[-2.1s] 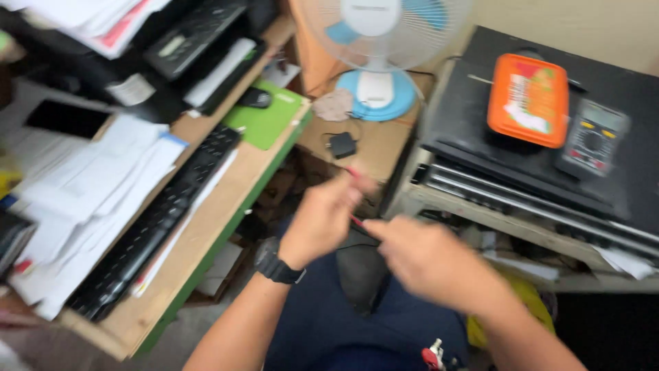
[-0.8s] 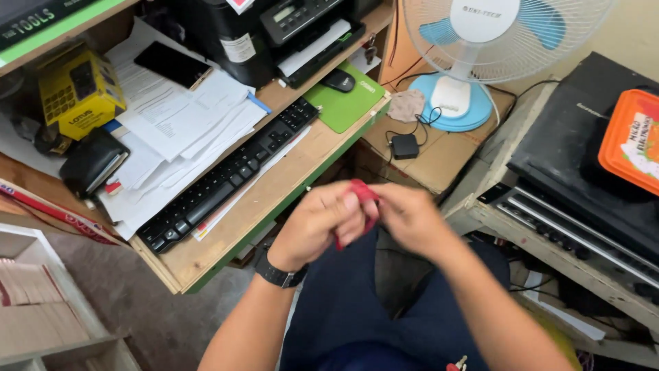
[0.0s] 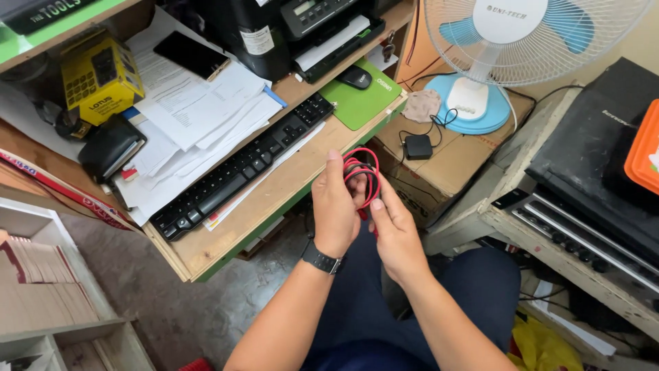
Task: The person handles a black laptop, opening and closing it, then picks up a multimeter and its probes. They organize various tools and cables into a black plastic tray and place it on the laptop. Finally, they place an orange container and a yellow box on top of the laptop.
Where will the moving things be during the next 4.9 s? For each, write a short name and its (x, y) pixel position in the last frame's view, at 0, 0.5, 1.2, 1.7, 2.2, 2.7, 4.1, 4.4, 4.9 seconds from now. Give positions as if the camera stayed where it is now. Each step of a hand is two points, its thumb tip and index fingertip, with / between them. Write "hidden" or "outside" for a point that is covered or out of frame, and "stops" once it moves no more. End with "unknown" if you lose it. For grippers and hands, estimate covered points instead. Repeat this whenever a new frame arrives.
red and black multimeter probe leads: (361, 179) (324, 177) (339, 198) (362, 184) (330, 180) (278, 165) outside outside outside
yellow multimeter box: (100, 77) (100, 77) (100, 77) (100, 77) (100, 77) (100, 77) outside outside outside
left hand: (332, 151)/(362, 176) (281, 151)/(319, 154) (343, 172)/(344, 187) (340, 171)/(354, 189) (308, 176)/(290, 135) (230, 107)/(201, 82) (652, 263)/(623, 157) outside outside
right hand: (376, 201)/(371, 175) (338, 202)/(338, 177) (354, 231)/(344, 223) (369, 185)/(361, 166) (325, 191)/(315, 173) (268, 163)/(264, 159) outside outside outside

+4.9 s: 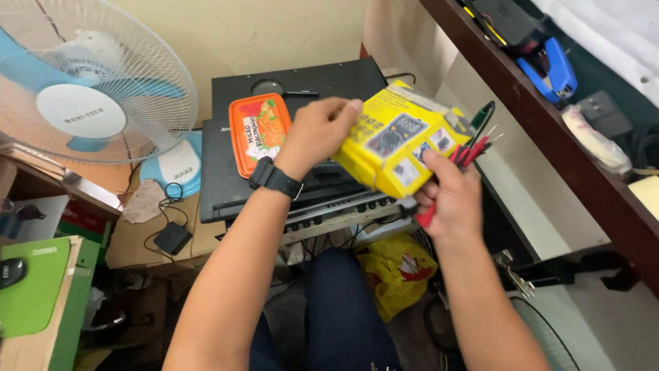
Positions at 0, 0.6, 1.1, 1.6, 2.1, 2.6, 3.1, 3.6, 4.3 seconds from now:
red and black multimeter probe leads: (458, 167) (464, 160) (431, 159) (386, 161) (356, 67) (380, 99) (439, 81) (337, 131) (342, 133)
yellow multimeter box: (402, 139) (415, 139) (387, 142) (346, 137) (348, 145) (366, 145) (356, 150) stops
gray digital multimeter: hidden (336, 143) (323, 72) (330, 198) (326, 192) (330, 145) (367, 158) (348, 160) (348, 160)
left hand: (357, 103)/(356, 104) (351, 119)/(332, 110) (338, 88)/(318, 38) (335, 221)/(329, 165) (338, 215)/(322, 180) (343, 173)/(323, 76) (383, 179)/(383, 136) (317, 122)/(336, 93) (338, 134)/(338, 127)
right hand: (423, 148)/(431, 154) (431, 140)/(437, 146) (400, 137)/(411, 143) (359, 140)/(370, 145) (344, 80)/(348, 57) (372, 99)/(378, 81) (410, 74)/(426, 78) (330, 142)/(340, 118) (348, 141)/(344, 123)

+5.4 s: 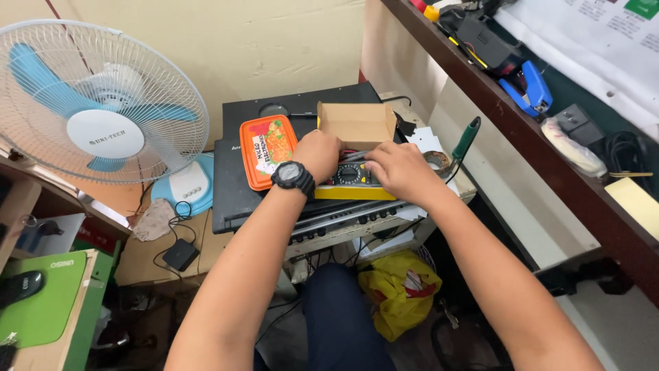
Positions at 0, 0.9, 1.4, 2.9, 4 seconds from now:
yellow multimeter box: (355, 165) (355, 165) (351, 152) (352, 173) (360, 161)
left hand: (330, 155)/(331, 156) (309, 128)/(305, 117) (295, 99)/(304, 109) (332, 219)/(314, 197) (292, 206)/(293, 198)
right hand: (367, 163)/(366, 160) (406, 133)/(405, 126) (395, 131)/(389, 110) (397, 187)/(402, 173) (394, 147)/(404, 139)

